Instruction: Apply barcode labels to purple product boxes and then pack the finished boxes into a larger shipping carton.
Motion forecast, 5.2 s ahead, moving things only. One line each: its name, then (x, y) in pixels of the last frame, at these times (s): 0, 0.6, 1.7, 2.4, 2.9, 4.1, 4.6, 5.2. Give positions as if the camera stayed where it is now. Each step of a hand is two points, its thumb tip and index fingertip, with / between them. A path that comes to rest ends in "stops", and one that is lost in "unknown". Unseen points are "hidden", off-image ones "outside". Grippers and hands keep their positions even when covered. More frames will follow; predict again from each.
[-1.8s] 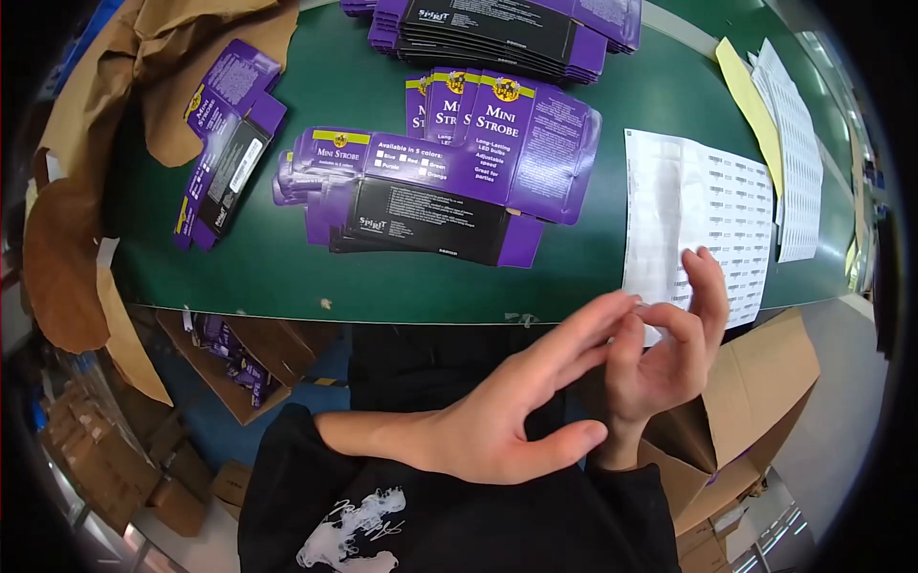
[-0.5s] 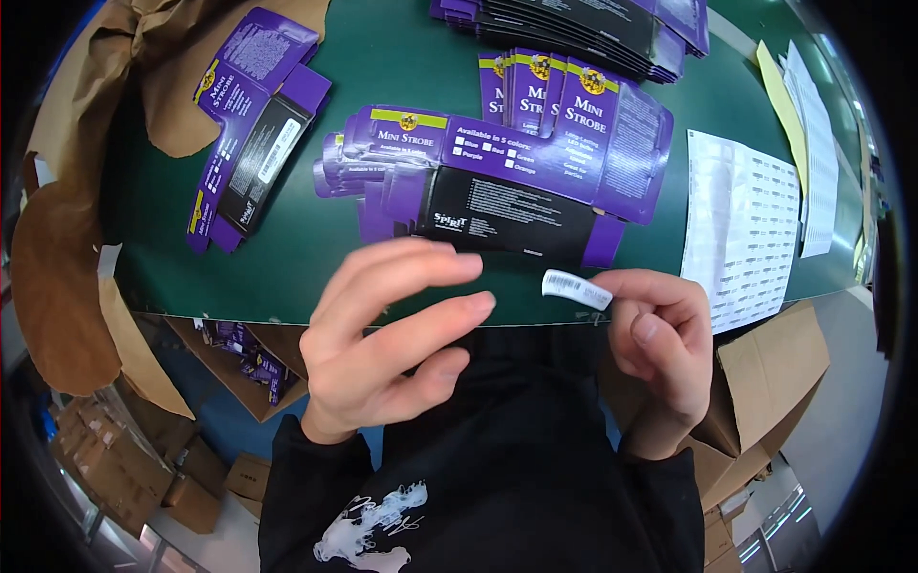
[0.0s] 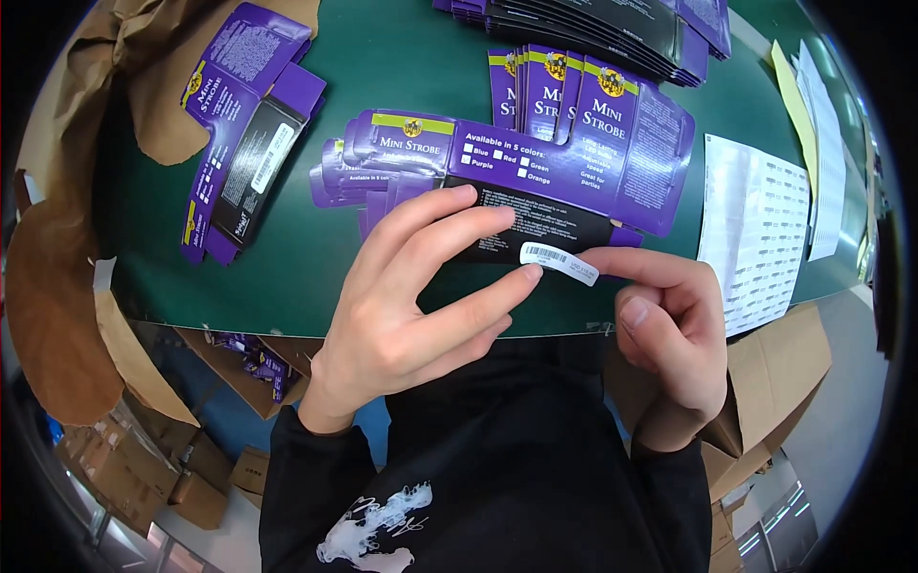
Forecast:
purple Mini Strobe flat box: (534, 175) (534, 175) (534, 175) (534, 175) (534, 175) (542, 183) (567, 220) (536, 214)
white barcode label: (559, 264) (552, 262) (551, 262) (550, 259) (544, 251) (529, 247) (540, 283) (505, 288)
left hand: (497, 322)/(521, 276) (488, 313)/(516, 265) (487, 307)/(516, 262) (472, 291)/(514, 255) (475, 292)/(517, 252) (489, 352)/(507, 248) (511, 281)/(566, 172) (482, 270)/(558, 188)
right hand: (617, 312)/(588, 264) (609, 307)/(579, 263) (610, 307)/(580, 263) (616, 295)/(577, 258) (652, 277)/(638, 241) (628, 270)/(627, 267) (675, 279)/(665, 271) (702, 272)/(683, 269)

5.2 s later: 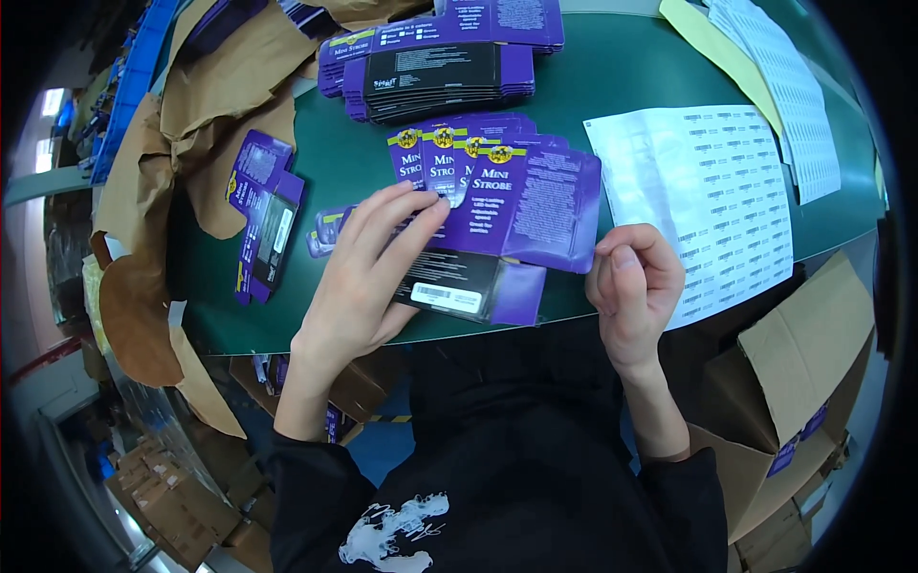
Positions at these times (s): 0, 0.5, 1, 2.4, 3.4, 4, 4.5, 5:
purple Mini Strobe flat box: (456, 236) (207, 199) (263, 206) stops
white barcode label: (446, 298) (229, 261) (284, 221) stops
white sheet of barcode labels: (703, 205) (703, 205) (703, 205) (683, 214) (700, 232) (687, 213) (685, 208) (681, 205)
left hand: (428, 287)/(449, 212) (273, 259)/(202, 223) (291, 252)/(228, 210) (626, 379)/(656, 324) (677, 319)/(685, 269) (685, 291)/(683, 252) (678, 286)/(680, 252) (676, 287)/(676, 246)
right hand: (617, 245)/(599, 249) (523, 289)/(532, 236) (510, 281)/(521, 224) (688, 288)/(699, 247) (702, 345)/(719, 305) (683, 316)/(704, 286) (678, 306)/(698, 275) (672, 297)/(688, 276)

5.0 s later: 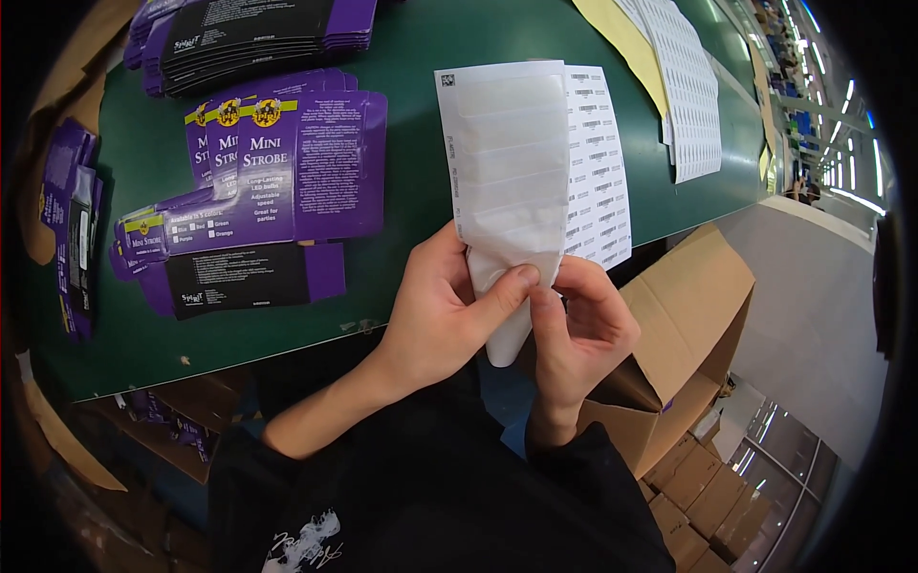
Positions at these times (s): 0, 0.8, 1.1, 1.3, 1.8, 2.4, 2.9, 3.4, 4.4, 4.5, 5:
white barcode label: (555, 294) (576, 249) (585, 217) (594, 202) (537, 278) (330, 340) (262, 357) (265, 340) (273, 294) stops
white sheet of barcode labels: (538, 186) (547, 186) (550, 171) (543, 162) (551, 159) stops
left hand: (532, 280)/(531, 232) (526, 268)/(515, 203) (530, 327)/(543, 257) (532, 322)/(551, 252) (506, 404)/(489, 255) (289, 422)/(282, 290) (235, 422)/(236, 351) (266, 394)/(232, 338) (274, 352)/(266, 303) stops
right hand: (526, 287)/(545, 264) (599, 243)/(585, 238) (622, 215)/(604, 209) (628, 202)/(611, 199) (535, 267)/(556, 263) (388, 319)/(407, 289) (334, 345)/(330, 324) (326, 337)/(335, 331) (329, 298)/(342, 299) stops

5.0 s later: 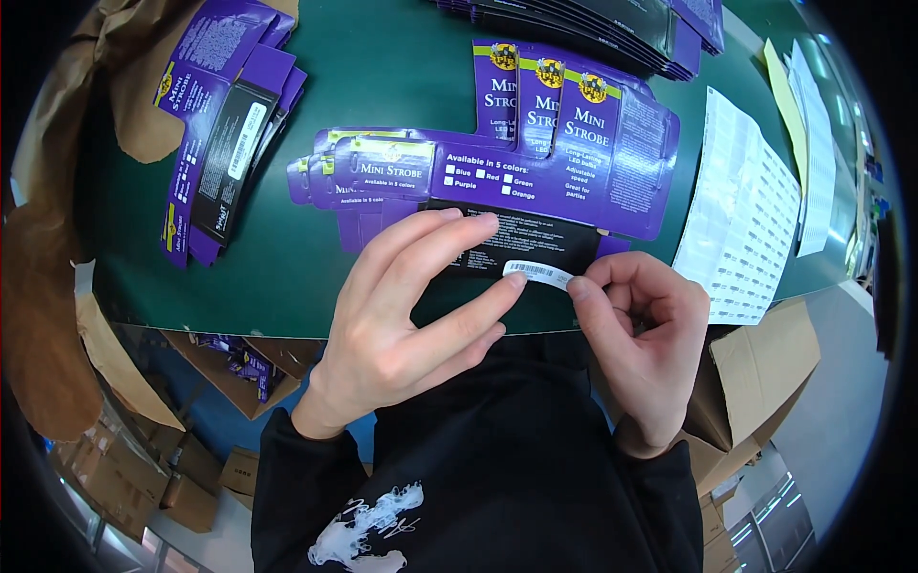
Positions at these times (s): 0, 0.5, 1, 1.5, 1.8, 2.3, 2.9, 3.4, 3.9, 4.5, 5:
purple Mini Strobe flat box: (522, 186) (522, 186) (522, 186) (522, 186) (522, 186) (522, 186) (522, 186) (522, 186) (525, 171) (515, 193) (195, 104)
white barcode label: (539, 274) (538, 268) (536, 268) (535, 267) (535, 266) (535, 264) (538, 259) (538, 259) (529, 251) (501, 266) (230, 150)
left hand: (481, 328)/(506, 280) (479, 321)/(508, 275) (484, 321)/(507, 274) (483, 319)/(506, 273) (479, 319)/(505, 274) (480, 315)/(503, 273) (470, 303)/(500, 264) (467, 302)/(522, 254) (462, 298)/(504, 255) (458, 272)/(448, 250) (237, 191)/(179, 159)
right hand: (576, 289)/(588, 294) (573, 283)/(585, 287) (573, 282)/(585, 286) (574, 280)/(585, 284) (574, 278)/(586, 282) (571, 269)/(585, 276) (568, 259)/(606, 246) (572, 253)/(597, 241) (585, 240)/(600, 228) (627, 266)/(635, 264) (646, 280)/(650, 272)

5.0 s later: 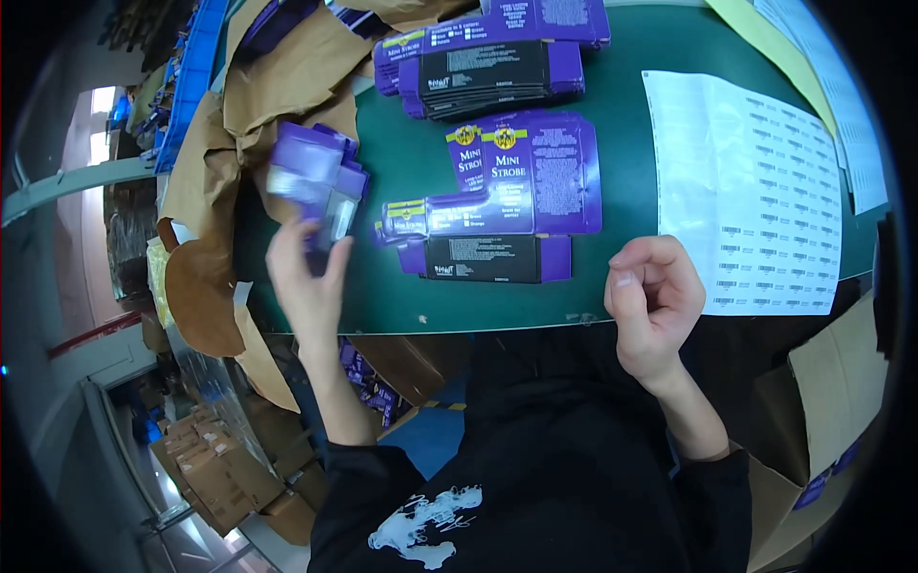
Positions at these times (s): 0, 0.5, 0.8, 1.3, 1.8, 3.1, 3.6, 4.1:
white barcode label: hidden hidden hidden (745, 239) (758, 247) (531, 314) (535, 280) (526, 276)
left hand: (348, 243)/(311, 224) (586, 343)/(589, 285) (695, 324)/(691, 214) (699, 325)/(698, 215) (705, 325)/(705, 216) (460, 367)/(482, 295) (487, 322)/(486, 293) (500, 320)/(503, 289)
right hand: (616, 271)/(614, 262) (691, 328)/(699, 312) (733, 279)/(755, 234) (729, 255)/(748, 239) (765, 247)/(762, 247) (559, 318)/(571, 308) (558, 284)/(563, 283) (552, 277)/(560, 282)

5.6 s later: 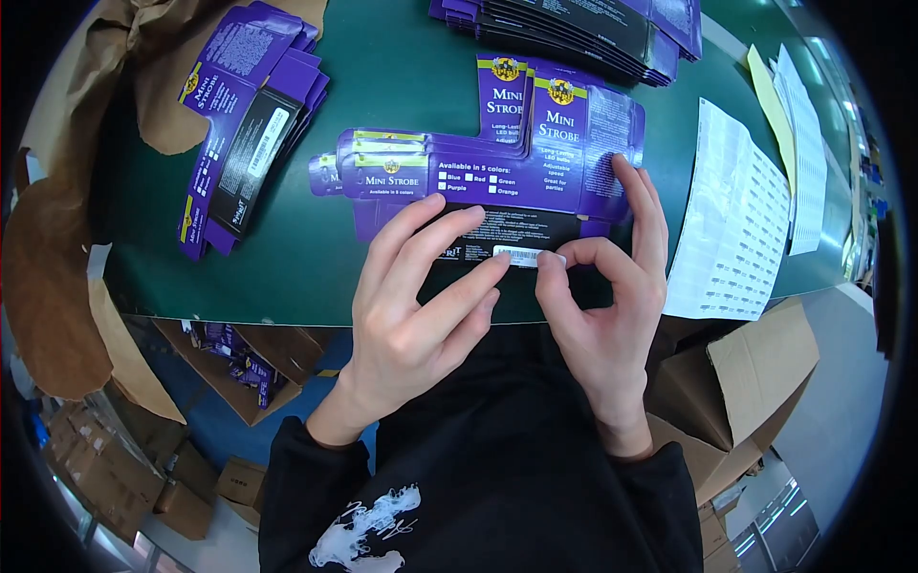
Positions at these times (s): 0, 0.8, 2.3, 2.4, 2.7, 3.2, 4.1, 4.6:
purple Mini Strobe flat box: (509, 186) (509, 186) (517, 207) (517, 207) (176, 166) (274, 106) (343, 85) (343, 85)
white barcode label: (526, 256) (531, 253) (536, 283) (536, 286) (390, 351) (292, 131) (355, 115) (355, 115)
left hand: (476, 293)/(496, 260) (477, 282)/(491, 252) (480, 297)/(468, 225) (478, 300)/(466, 229) (353, 288)/(223, 281) (271, 207)/(242, 190) (706, 328)/(692, 235) (710, 290)/(705, 232)
right hand: (558, 261)/(572, 264) (571, 246)/(599, 247) (635, 276)/(655, 230) (637, 275)/(655, 228) (657, 276)/(672, 227) (628, 276)/(632, 247) (692, 280)/(728, 244) (694, 281)/(722, 246)

